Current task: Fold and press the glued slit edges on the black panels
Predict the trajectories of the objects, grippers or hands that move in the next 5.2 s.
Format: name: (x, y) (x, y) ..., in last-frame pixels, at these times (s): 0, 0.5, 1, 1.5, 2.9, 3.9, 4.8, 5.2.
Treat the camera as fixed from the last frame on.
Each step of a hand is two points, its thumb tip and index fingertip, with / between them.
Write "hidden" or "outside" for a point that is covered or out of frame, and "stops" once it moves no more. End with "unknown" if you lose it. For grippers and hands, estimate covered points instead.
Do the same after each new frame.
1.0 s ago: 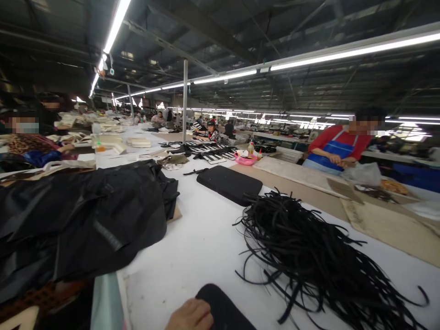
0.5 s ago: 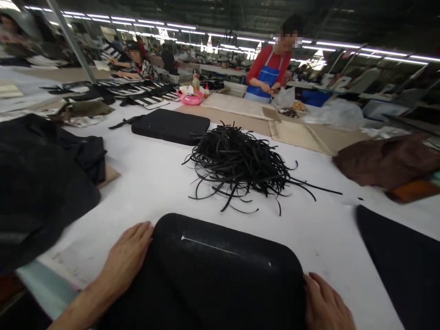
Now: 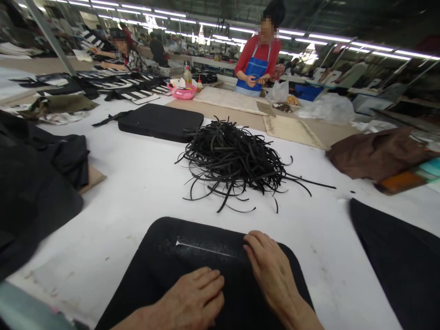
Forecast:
black fabric panel with slit: (206, 284) (212, 291) stops
thin black strip: (241, 211) (236, 213) (239, 242) (224, 272) (222, 260) stops
left hand: (215, 315)/(224, 297) (218, 227)/(233, 226) (198, 218)/(198, 228) (177, 259)/(167, 267) (171, 246)/(169, 253) (172, 245)/(168, 253) (170, 247)/(167, 252) (163, 249)/(170, 244)
right hand: (252, 246)/(243, 243) (249, 213)/(244, 216) (292, 271)/(282, 266) (280, 284)/(285, 303) (270, 272)/(276, 286) (271, 271)/(276, 285) (271, 270)/(277, 284) (284, 273)/(282, 264)

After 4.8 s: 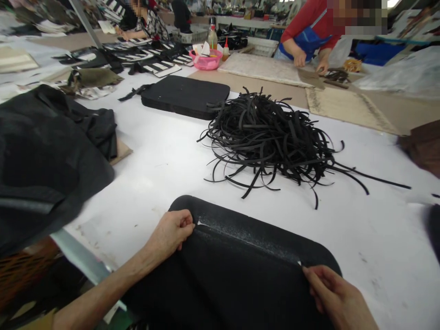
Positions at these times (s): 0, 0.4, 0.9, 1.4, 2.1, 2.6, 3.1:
thin black strip: hidden hidden hidden hidden (250, 183) (252, 194) (260, 240)
left hand: (193, 225)/(190, 230) (186, 226)/(192, 222) (221, 256)/(240, 248) (172, 245)/(196, 236) (234, 190)/(247, 187) (220, 188)/(217, 199) (206, 219)/(198, 222)
right hand: (304, 269)/(308, 283) (325, 279)/(320, 267) (254, 274)/(244, 250) (331, 318)/(304, 277) (256, 189)/(251, 191) (292, 204)/(285, 208) (314, 258)/(319, 275)

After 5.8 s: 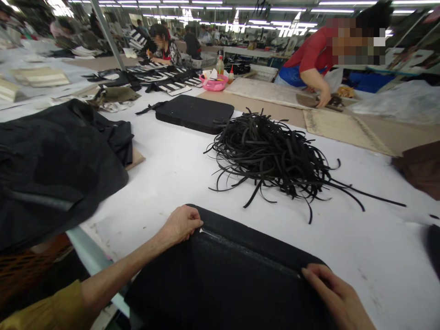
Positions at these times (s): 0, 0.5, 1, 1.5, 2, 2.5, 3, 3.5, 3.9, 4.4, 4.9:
thin black strip: (251, 247) (250, 247) (248, 247) (247, 246) (249, 247) (245, 244) (246, 245) (246, 244) (251, 246) (238, 240) (240, 242)
left hand: (201, 223)/(198, 227) (201, 223)/(197, 228) (200, 223)/(197, 227) (200, 223)/(196, 228) (200, 223)/(196, 228) (197, 222)/(201, 222) (192, 235)/(205, 232) (196, 240)/(221, 232) (202, 240)/(229, 234) (189, 240)/(204, 226) (205, 260)/(227, 242)
right hand: (303, 268)/(305, 279) (305, 268)/(308, 280) (304, 267)/(309, 280) (303, 267)/(308, 278) (303, 266)/(307, 278) (306, 269)/(310, 282) (306, 271)/(311, 283) (305, 271)/(310, 278) (316, 272)/(309, 270) (293, 288)/(271, 259) (267, 273)/(251, 252)

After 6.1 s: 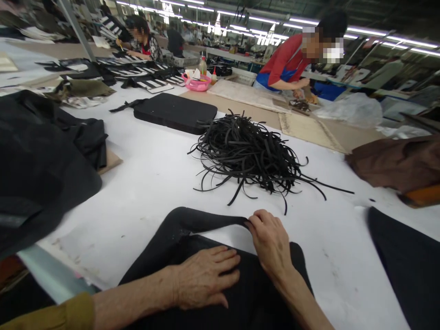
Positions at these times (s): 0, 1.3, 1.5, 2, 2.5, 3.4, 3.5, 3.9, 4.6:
black fabric panel with slit: (217, 280) (223, 286) (221, 285) (217, 289) (218, 288) (217, 292) stops
left hand: (232, 313)/(241, 277) (213, 247)/(216, 253) (190, 234)/(196, 240) (202, 244)/(209, 249) (204, 251)/(209, 253) (203, 264)/(214, 257) (200, 263)/(212, 258) (178, 254)/(193, 251) (167, 249)/(189, 247)
right hand: (251, 224)/(249, 226) (275, 269)/(264, 269) (278, 273)/(264, 272) (227, 253)/(218, 252) (228, 254)/(220, 252) (227, 263)/(219, 256) (230, 266)/(221, 257) (262, 277)/(248, 266) (293, 287)/(275, 269)

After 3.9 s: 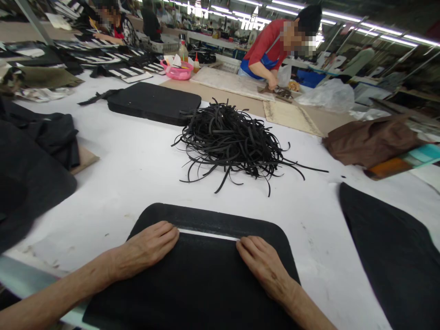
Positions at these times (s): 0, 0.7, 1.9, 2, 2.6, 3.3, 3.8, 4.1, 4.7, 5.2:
black fabric panel with slit: (203, 275) (206, 274) (206, 271) (204, 269) (205, 267) (204, 265) (205, 263) stops
left hand: (166, 244)/(182, 239) (155, 241)/(178, 236) (172, 254)/(188, 239) (163, 246)/(176, 241) (156, 239)/(171, 236) (172, 225)/(183, 227) (173, 222)/(180, 224) (178, 222)/(181, 224) (181, 223)/(182, 220) (177, 219)/(181, 221)
right hand: (247, 253)/(235, 245) (275, 258)/(259, 245) (229, 256)/(213, 242) (231, 256)/(215, 246) (211, 251)/(195, 239) (207, 229)/(201, 229) (204, 230)/(198, 231) (203, 222)/(200, 226) (200, 222)/(197, 226) (197, 225)/(196, 223)

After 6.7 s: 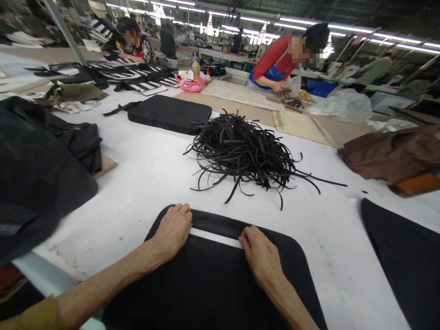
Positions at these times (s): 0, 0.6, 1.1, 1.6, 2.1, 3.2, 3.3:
left hand: (191, 221)/(190, 228) (187, 224)/(196, 227) (196, 237)/(211, 234) (187, 234)/(200, 229) (172, 237)/(189, 230) (182, 252)/(205, 234) (186, 251)/(207, 235)

